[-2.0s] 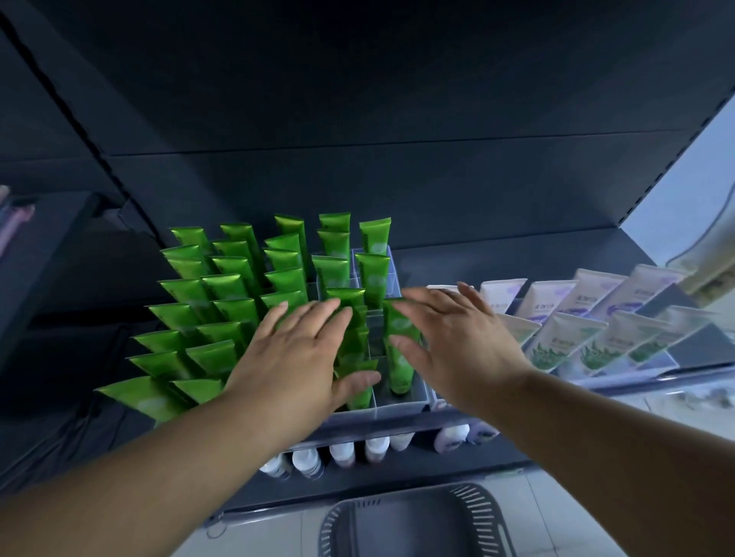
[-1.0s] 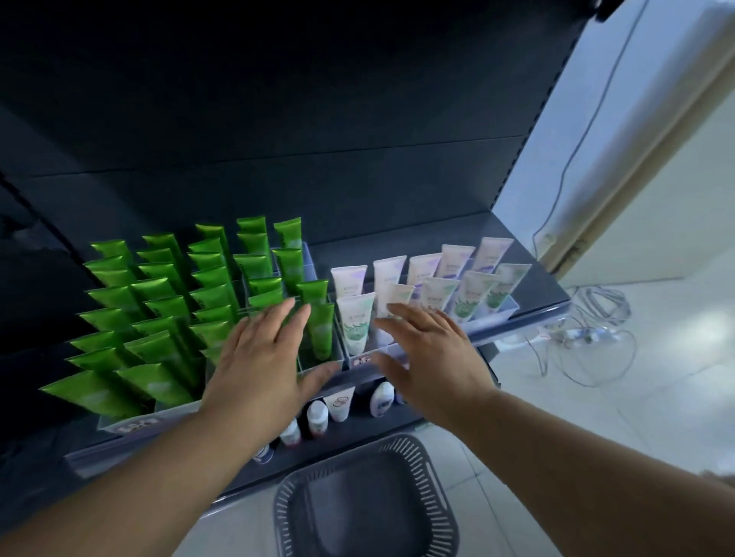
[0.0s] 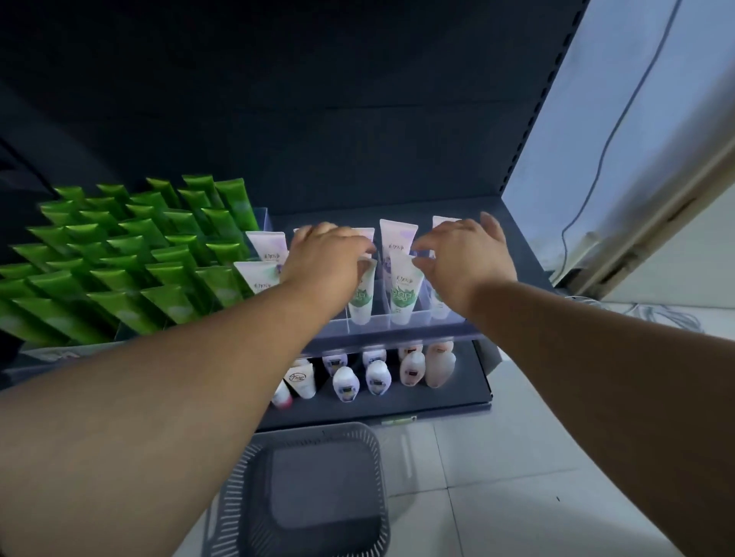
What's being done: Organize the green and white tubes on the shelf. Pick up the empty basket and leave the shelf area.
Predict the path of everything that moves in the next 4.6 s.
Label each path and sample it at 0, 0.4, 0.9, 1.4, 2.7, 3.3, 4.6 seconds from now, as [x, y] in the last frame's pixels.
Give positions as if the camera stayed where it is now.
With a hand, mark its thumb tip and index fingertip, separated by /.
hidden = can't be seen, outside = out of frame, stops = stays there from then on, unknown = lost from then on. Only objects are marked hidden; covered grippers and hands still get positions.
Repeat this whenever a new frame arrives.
gray slotted plastic basket: [305, 500] [305, 500] [305, 500] [305, 500] [303, 500] [287, 521] outside
left hand: [370, 251]/[377, 238] [358, 257]/[373, 252] [361, 266]/[375, 242] [333, 336]/[333, 303] [238, 513]/[220, 485] [204, 508]/[174, 481] unknown
right hand: [420, 245]/[412, 245] [433, 252]/[407, 255] [430, 262]/[402, 251] [398, 282]/[388, 266] [349, 498]/[358, 469] [343, 500]/[374, 462] unknown

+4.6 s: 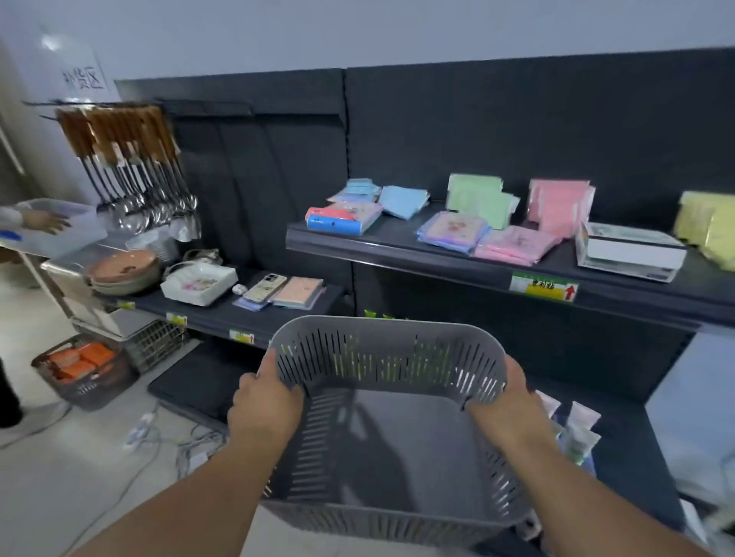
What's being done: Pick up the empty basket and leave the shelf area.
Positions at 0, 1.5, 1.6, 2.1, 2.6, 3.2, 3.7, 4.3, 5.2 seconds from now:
gray slotted plastic basket: [390, 427] [94, 353] [68, 354] outside outside outside outside outside outside
left hand: [297, 380]/[269, 343] outside outside outside outside outside outside outside outside
right hand: [474, 397]/[503, 351] [198, 298]/[221, 272] [174, 295]/[200, 268] [101, 314]/[121, 282] [31, 321]/[49, 292] outside outside outside outside

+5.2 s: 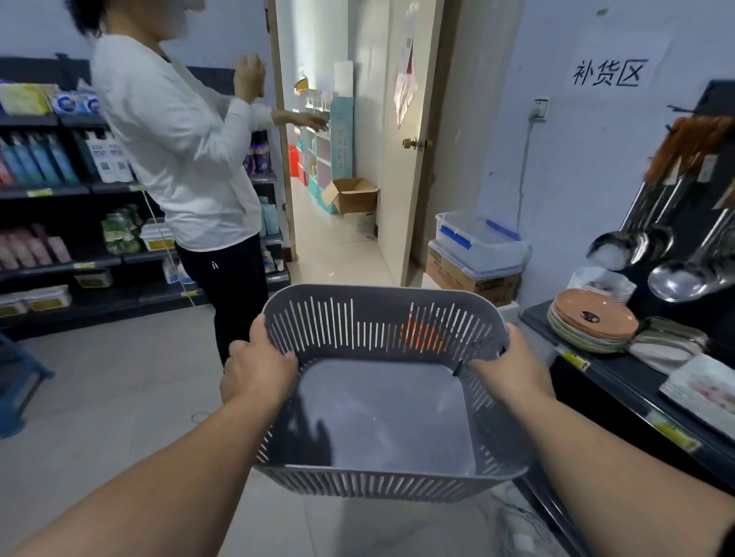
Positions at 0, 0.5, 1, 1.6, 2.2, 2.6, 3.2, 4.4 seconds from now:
gray slotted plastic basket: [389, 394] [349, 352] [418, 287] [415, 240] [413, 203] [451, 192] [477, 193] [483, 196]
left hand: [292, 345]/[261, 311] [273, 300]/[255, 268] [356, 246]/[345, 224] [373, 208]/[364, 193] [389, 179]/[384, 166] [426, 169]/[423, 154] [461, 168]/[461, 160] [473, 178]/[475, 175]
right hand: [468, 345]/[489, 328] [427, 321]/[453, 308] [475, 266]/[498, 260] [464, 224]/[479, 225] [454, 196]/[465, 193] [497, 189]/[509, 182] [520, 191]/[531, 190] [513, 197]/[523, 199]

